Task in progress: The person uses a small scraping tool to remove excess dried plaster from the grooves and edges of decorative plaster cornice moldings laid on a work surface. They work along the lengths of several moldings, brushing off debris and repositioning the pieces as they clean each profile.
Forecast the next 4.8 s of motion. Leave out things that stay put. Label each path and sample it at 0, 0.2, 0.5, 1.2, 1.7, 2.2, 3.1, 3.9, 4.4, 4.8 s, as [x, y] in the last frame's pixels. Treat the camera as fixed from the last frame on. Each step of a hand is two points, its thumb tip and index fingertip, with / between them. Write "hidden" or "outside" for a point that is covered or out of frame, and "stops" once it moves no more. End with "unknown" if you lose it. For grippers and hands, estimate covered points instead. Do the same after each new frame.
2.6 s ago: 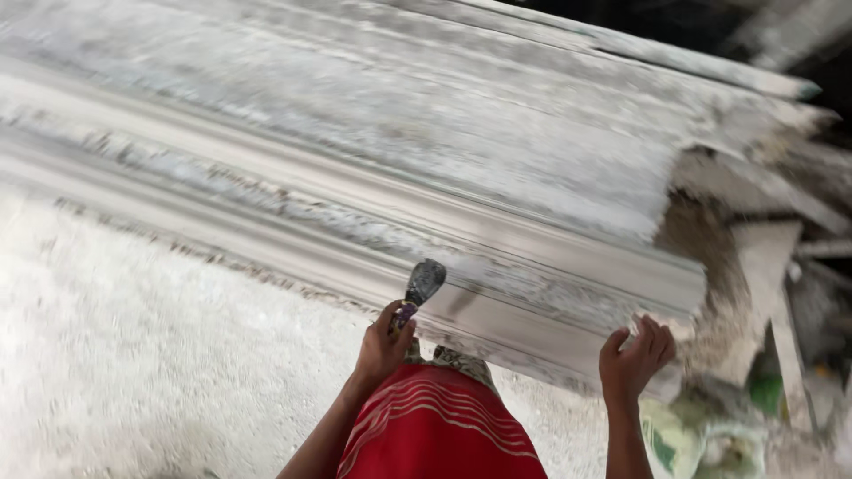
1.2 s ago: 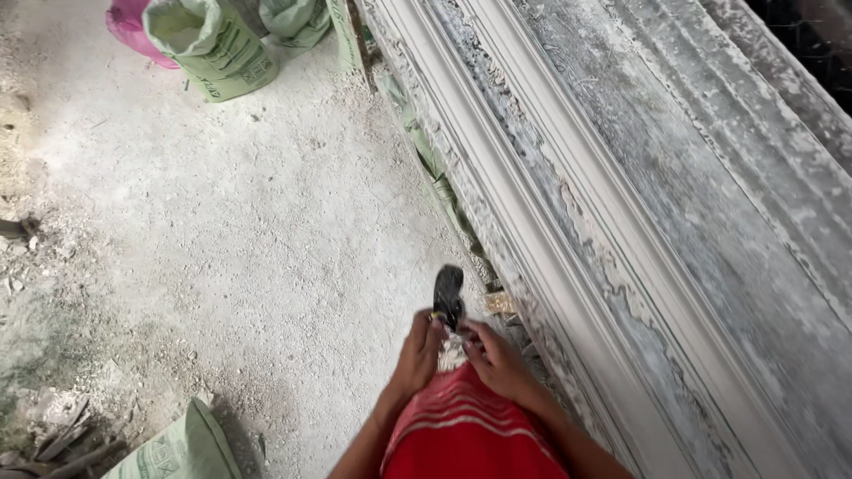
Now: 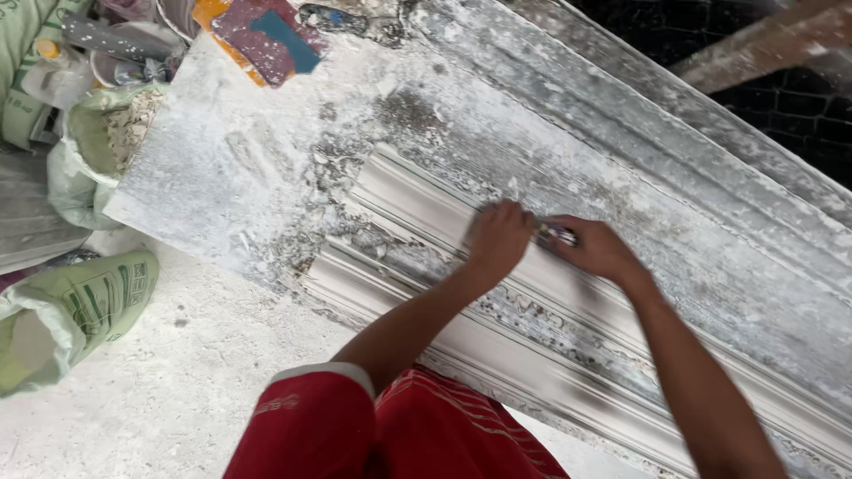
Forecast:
small metal scraper with purple handle: [541, 230] [547, 235] [420, 172] [473, 214] [444, 184] [472, 197] [581, 259] [656, 294] [719, 338] [718, 343]
left hand: [523, 231]/[524, 216] [525, 235]/[521, 233] [399, 181]/[395, 180] [482, 230]/[486, 221] [456, 200]/[458, 191] [471, 216]/[469, 203] [587, 272]/[571, 257] [659, 312]/[650, 302] [730, 353]/[708, 339] [723, 355]/[713, 343]
right hand: [547, 245]/[545, 223] [559, 248]/[549, 227] [428, 187]/[422, 170] [473, 260]/[485, 216] [593, 363]/[617, 350] [591, 364]/[615, 354] [584, 358]/[610, 349] [719, 434]/[745, 427] [717, 436]/[741, 426] outside

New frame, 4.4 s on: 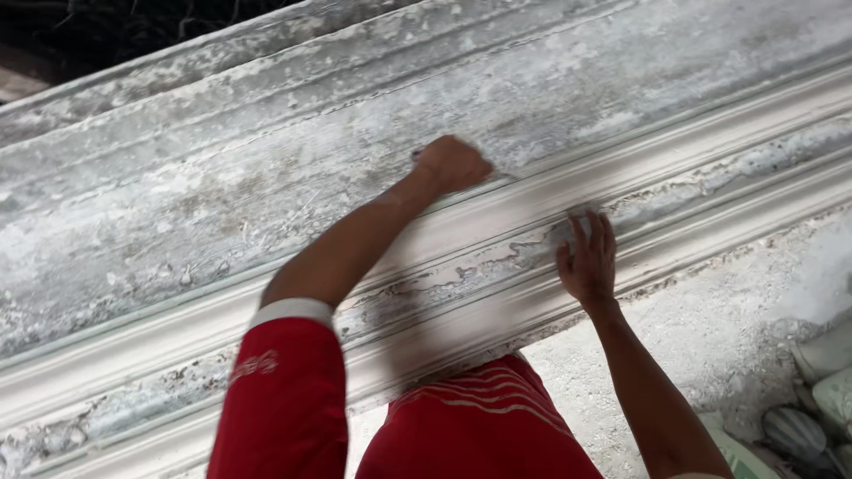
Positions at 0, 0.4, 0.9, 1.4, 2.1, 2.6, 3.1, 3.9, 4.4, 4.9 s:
small metal scraper with purple handle: [474, 169] [488, 168] [601, 128] [685, 96] [718, 61] [713, 87] [705, 95] outside outside outside
left hand: [489, 175]/[473, 177] [495, 178]/[491, 170] [612, 138]/[603, 133] [706, 104]/[683, 106] [734, 80]/[710, 82] [726, 107]/[710, 96] [718, 106]/[712, 100] outside outside outside
right hand: [563, 243]/[573, 215] [671, 227]/[685, 205] [771, 167]/[783, 145] [765, 167]/[779, 143] outside outside outside outside stops

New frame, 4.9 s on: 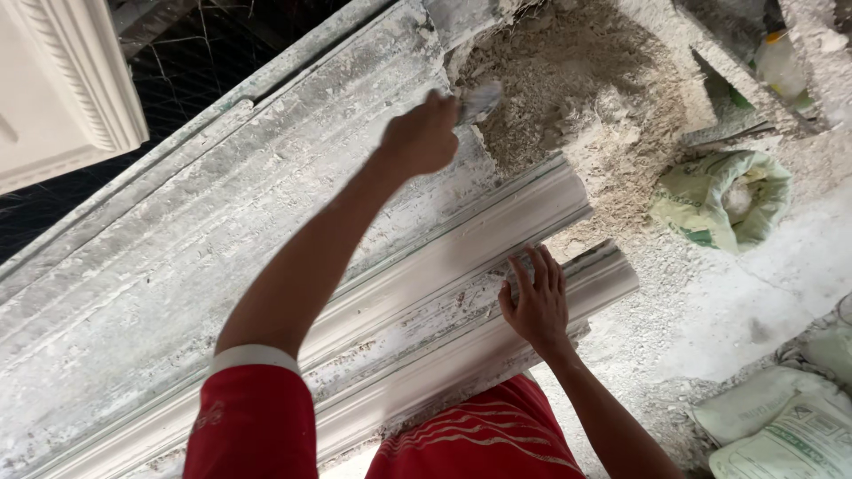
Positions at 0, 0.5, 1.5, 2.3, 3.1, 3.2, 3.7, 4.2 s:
small metal scraper with purple handle: [463, 112] [420, 150] [334, 354] outside outside outside outside outside
left hand: [443, 138]/[442, 118] [421, 163]/[427, 164] [346, 378]/[330, 354] outside outside outside outside outside
right hand: [504, 281]/[512, 257] [511, 279]/[514, 256] [478, 224]/[473, 200] outside outside outside outside outside

